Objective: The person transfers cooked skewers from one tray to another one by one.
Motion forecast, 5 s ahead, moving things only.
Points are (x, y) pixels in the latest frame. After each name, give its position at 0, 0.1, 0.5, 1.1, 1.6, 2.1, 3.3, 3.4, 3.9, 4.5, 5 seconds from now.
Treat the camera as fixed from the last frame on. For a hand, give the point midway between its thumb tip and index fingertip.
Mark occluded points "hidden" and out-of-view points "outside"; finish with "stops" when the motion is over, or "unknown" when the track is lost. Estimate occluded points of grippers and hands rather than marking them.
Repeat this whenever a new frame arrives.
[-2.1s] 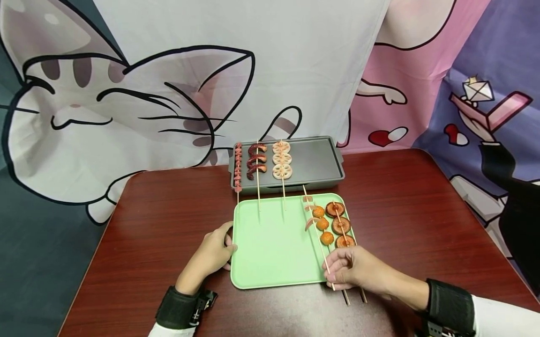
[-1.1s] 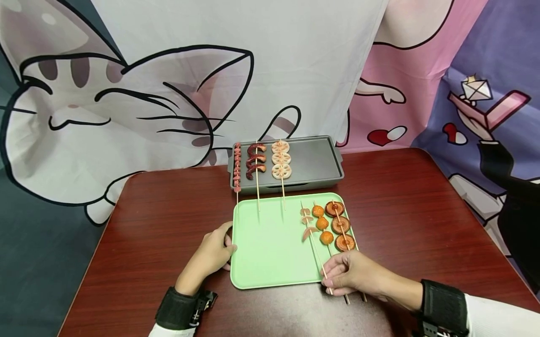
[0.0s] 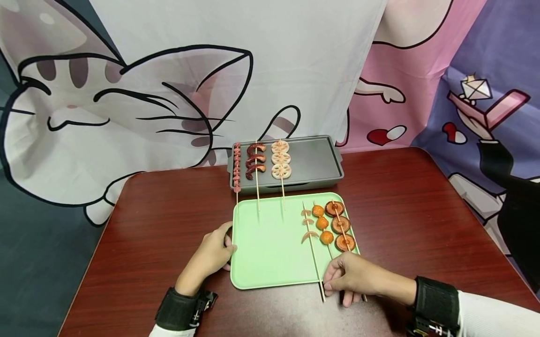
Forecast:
lotus root skewer: (282, 171) (282, 171) (282, 171) (282, 171) (282, 171) (282, 171) (282, 171) (282, 171) (283, 172) (285, 175) (286, 184)
right hand: (318, 288) (318, 288) (318, 282) (306, 248) (301, 224) (291, 208) (275, 195) (275, 196) (276, 196) (280, 205) (283, 218)

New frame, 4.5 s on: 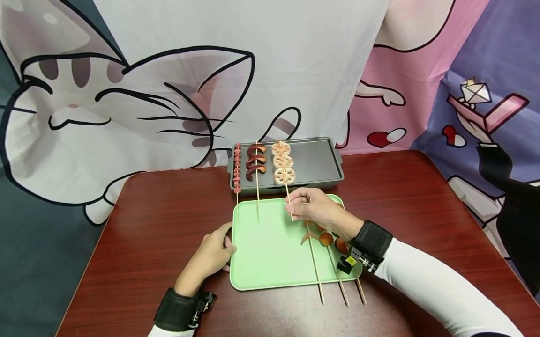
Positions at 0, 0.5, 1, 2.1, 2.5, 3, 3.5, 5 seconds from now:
lotus root skewer: (285, 176) (286, 185) (288, 196) (296, 225) (297, 235) (296, 240) (293, 241) (291, 249)
right hand: (280, 206) (283, 219) (288, 234) (296, 267) (296, 277) (295, 281) (293, 282) (291, 287)

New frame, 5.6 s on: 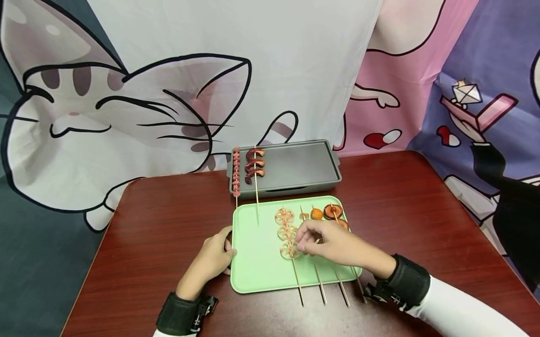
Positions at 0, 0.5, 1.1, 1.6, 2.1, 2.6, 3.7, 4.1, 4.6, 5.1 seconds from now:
left hand: (230, 238) (230, 238) (231, 239) (231, 238) (230, 238) (230, 238) (231, 238) (231, 239) (221, 229) (213, 202)
right hand: (291, 247) (299, 224) (323, 218) (341, 218) (345, 224) (342, 231) stops

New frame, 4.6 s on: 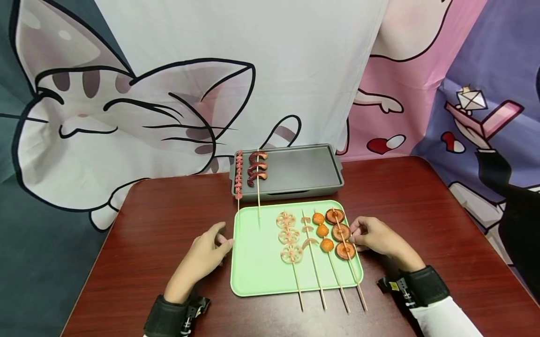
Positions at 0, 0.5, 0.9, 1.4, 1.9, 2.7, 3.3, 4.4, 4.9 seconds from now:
octopus tentacle skewer: (257, 176) (257, 176) (257, 176) (257, 176) (258, 176) (258, 175) (262, 176) (262, 178) (264, 187)
left hand: (223, 231) (214, 204) (228, 198) (245, 197) (253, 200) (255, 201) (260, 200) (257, 215) (260, 230)

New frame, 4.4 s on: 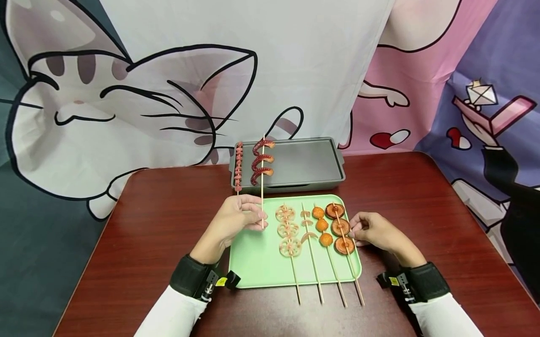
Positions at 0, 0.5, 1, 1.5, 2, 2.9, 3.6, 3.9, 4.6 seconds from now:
octopus tentacle skewer: (262, 171) (263, 180) (258, 197) (263, 215) (261, 230) (263, 238) stops
left hand: (257, 209) (259, 224) (258, 243) (259, 262) (257, 276) (259, 279) (260, 278) (255, 270) (228, 217)

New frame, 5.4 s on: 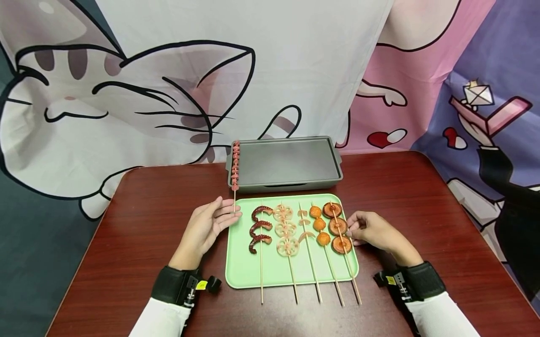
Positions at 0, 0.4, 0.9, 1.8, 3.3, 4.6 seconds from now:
red meat cube skewer: (235, 170) (235, 170) (235, 171) (232, 177) (242, 219) (241, 248)
left hand: (221, 199) (228, 200) (232, 201) (232, 219) (239, 270) (237, 299)

